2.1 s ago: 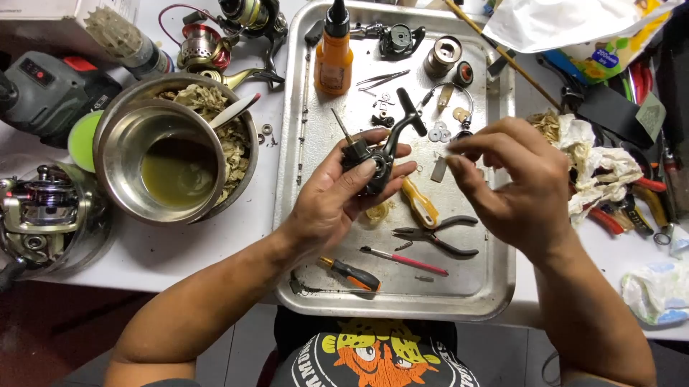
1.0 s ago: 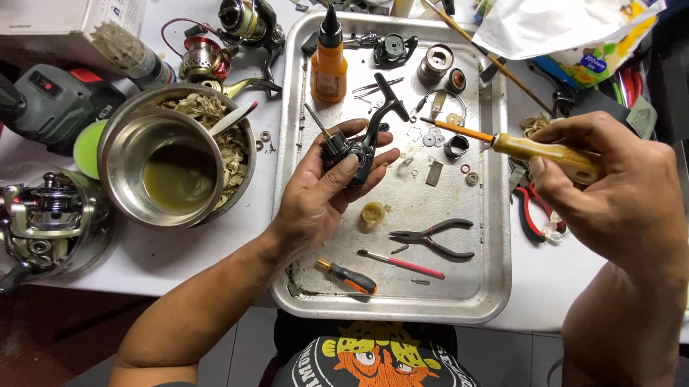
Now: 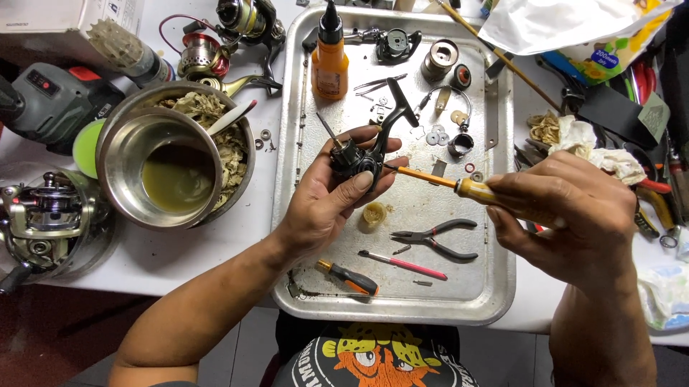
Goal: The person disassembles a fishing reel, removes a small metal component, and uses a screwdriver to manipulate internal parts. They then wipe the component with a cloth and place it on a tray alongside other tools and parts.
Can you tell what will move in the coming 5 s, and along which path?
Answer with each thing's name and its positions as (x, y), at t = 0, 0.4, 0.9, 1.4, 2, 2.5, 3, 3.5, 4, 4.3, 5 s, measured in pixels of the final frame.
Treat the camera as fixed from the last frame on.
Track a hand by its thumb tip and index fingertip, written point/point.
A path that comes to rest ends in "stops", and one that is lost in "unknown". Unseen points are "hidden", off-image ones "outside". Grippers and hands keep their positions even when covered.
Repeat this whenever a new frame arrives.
black fishing reel body: (360, 160) (361, 160) (359, 162) (352, 156) (358, 160) (352, 156) (347, 151) (343, 147) (338, 146) (337, 146) (349, 154)
yellow-handled screwdriver with orange shaft: (482, 192) (478, 192) (468, 193) (460, 175) (467, 178) (452, 177) (449, 178) (444, 178) (437, 173) (437, 172) (465, 179)
left hand: (369, 178)/(375, 135) (371, 179)/(376, 136) (373, 180)/(375, 136) (368, 172)/(368, 132) (373, 179)/(375, 139) (367, 170)/(368, 133) (365, 167)/(364, 131) (361, 165)/(361, 127) (359, 160)/(356, 124) (357, 159)/(354, 123) (365, 174)/(360, 130)
right hand: (486, 204)/(496, 180) (481, 205)/(489, 181) (486, 227)/(514, 177) (498, 201)/(526, 171) (507, 189)/(520, 194) (498, 204)/(503, 182) (480, 198)/(511, 176) (480, 206)/(501, 189) (470, 201)/(488, 184) (463, 199)/(484, 177) (511, 192)/(511, 181)

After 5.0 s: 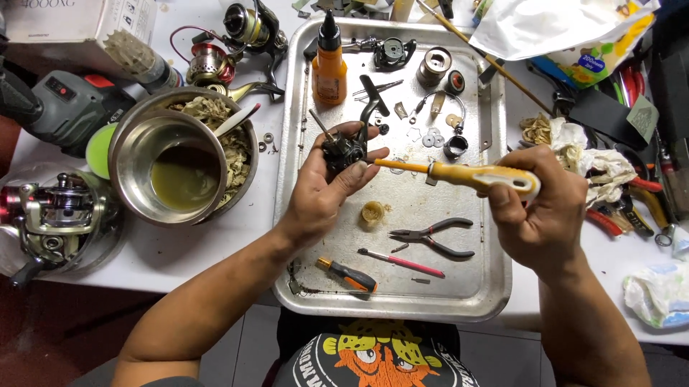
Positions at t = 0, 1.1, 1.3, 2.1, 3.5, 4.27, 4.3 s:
yellow-handled screwdriver with orange shaft: (456, 173) (430, 188) (424, 187) (425, 178) (426, 200) stops
left hand: (361, 170)/(357, 129) (359, 174)/(360, 133) (357, 186)/(353, 135) (345, 199)/(340, 131) (347, 217)/(353, 141) stops
right hand: (498, 184)/(499, 175) (469, 221)/(483, 202) (462, 211)/(479, 185) (461, 193)/(477, 175) (422, 208)/(426, 196) (424, 205)/(413, 190) (424, 204)/(411, 192)

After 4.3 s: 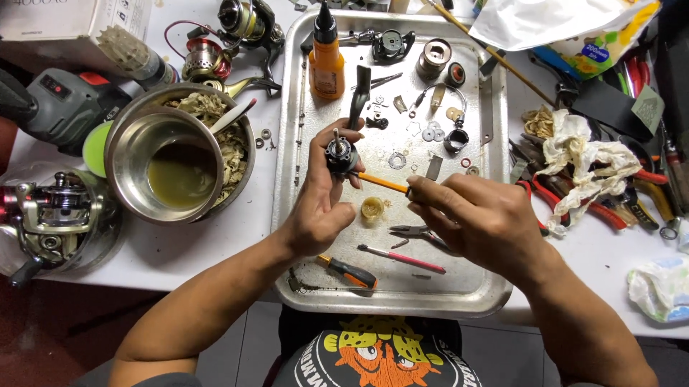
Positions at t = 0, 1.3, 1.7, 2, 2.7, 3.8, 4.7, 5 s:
black fishing reel body: (342, 154) (340, 149) (344, 155) (347, 158) (320, 134) (349, 153) (353, 172) (355, 170)
yellow-handled screwdriver with orange shaft: (426, 196) (437, 185) (436, 188) (431, 190) (526, 138) (581, 226) (555, 222) (555, 220)
left hand: (348, 217)/(353, 137) (355, 172)/(348, 133) (363, 169)/(362, 127) (366, 174)/(360, 116) (341, 146)/(328, 96) (366, 167)/(363, 119) (381, 187)/(378, 170) (383, 186)/(379, 169)
right hand: (422, 199)/(409, 186) (435, 188)/(422, 172) (420, 189)/(421, 173) (418, 199)/(415, 175) (516, 147)/(520, 130) (576, 244)/(593, 223) (546, 232)/(556, 224) (545, 231)/(554, 221)

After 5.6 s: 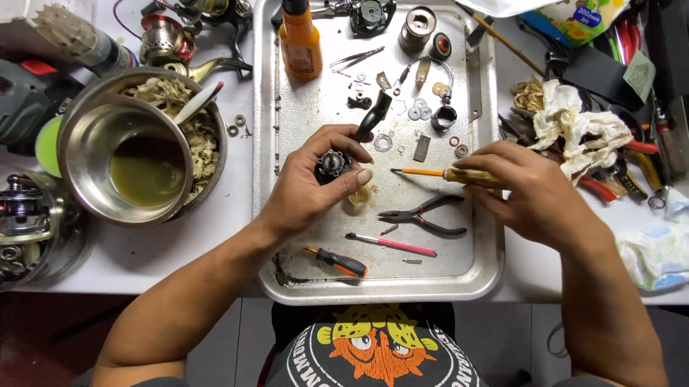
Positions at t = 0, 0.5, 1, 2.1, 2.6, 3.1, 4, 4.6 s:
yellow-handled screwdriver with orange shaft: (464, 176) (435, 171) (432, 179) stops
left hand: (366, 176)/(364, 160) (365, 175)/(365, 160) (364, 177)/(363, 161) (339, 161)/(355, 141) (348, 170)/(363, 147) (350, 175)/(366, 149) stops
right hand: (471, 192)/(460, 166) (480, 186)/(494, 173) (472, 197)/(495, 178) (481, 180)/(493, 181) (499, 180)/(495, 167) (486, 190)/(488, 181) (474, 195)/(485, 184) (481, 190)/(493, 177)

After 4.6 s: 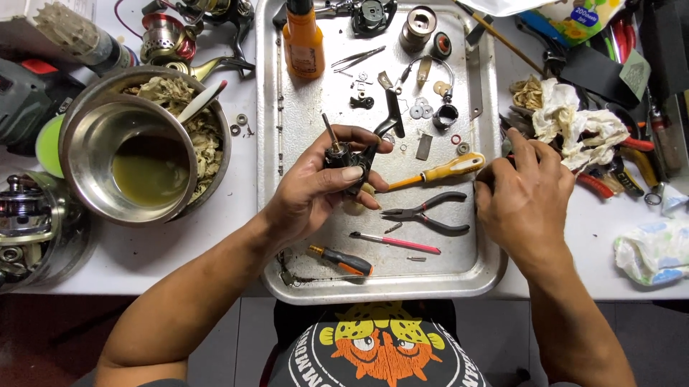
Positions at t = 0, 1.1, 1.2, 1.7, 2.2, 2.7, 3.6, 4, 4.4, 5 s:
black fishing reel body: (349, 167) (352, 173) (356, 178) (353, 185) (379, 185) (350, 135) (264, 118) (293, 128) (305, 138) (336, 161)
left hand: (358, 174)/(372, 144) (382, 189)/(383, 175) (389, 196)/(394, 179) (386, 197)/(395, 186) (416, 196)/(413, 192) (387, 141)/(387, 138) (302, 113)/(306, 91) (331, 129)/(330, 108) (344, 144)/(344, 125) (352, 185)/(353, 119)
right hand: (482, 187)/(494, 174) (443, 195)/(451, 188) (429, 201)/(432, 193) (396, 196)/(399, 181) (427, 200)/(425, 185) (435, 172)/(445, 155) (394, 175)/(383, 161) (435, 257)/(433, 249) (433, 252)/(438, 253) (366, 167)/(374, 154)

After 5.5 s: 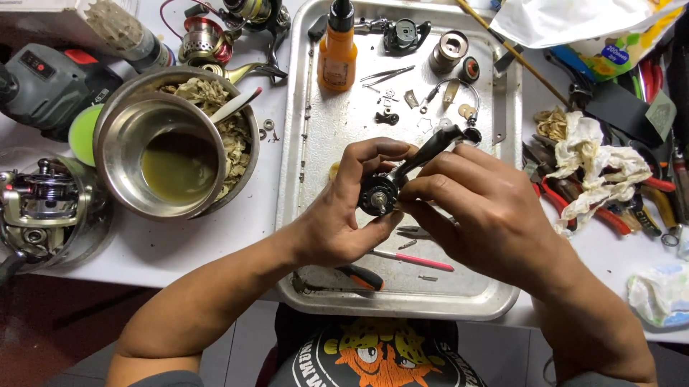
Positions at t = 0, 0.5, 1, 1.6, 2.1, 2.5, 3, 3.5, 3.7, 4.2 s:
black fishing reel body: (380, 193) (383, 198) (381, 207) (380, 202) (363, 173) (349, 157) (345, 157) (345, 158) (347, 158) (349, 161)
yellow-handled screwdriver with orange shaft: (456, 201) (456, 201) (456, 201) (456, 201) (456, 201) (452, 199) (469, 181) (461, 183) (462, 183) (462, 190)
left hand: (400, 214)/(401, 147) (392, 222)/(397, 178) (394, 231)/(397, 198) (396, 227)/(394, 190) (381, 198)/(370, 157) (369, 182)/(354, 141) (369, 172)/(352, 140) (370, 169)/(355, 142) (371, 171)/(357, 143) (369, 173)/(359, 146)
right hand: (400, 200)/(409, 192) (397, 211)/(430, 187) (406, 206)/(458, 160) (401, 201)/(438, 157) (458, 201)/(458, 165) (453, 207)/(451, 190) (462, 192)/(470, 167) (454, 191)/(462, 168) (453, 191)/(461, 168) (438, 207)/(447, 161)

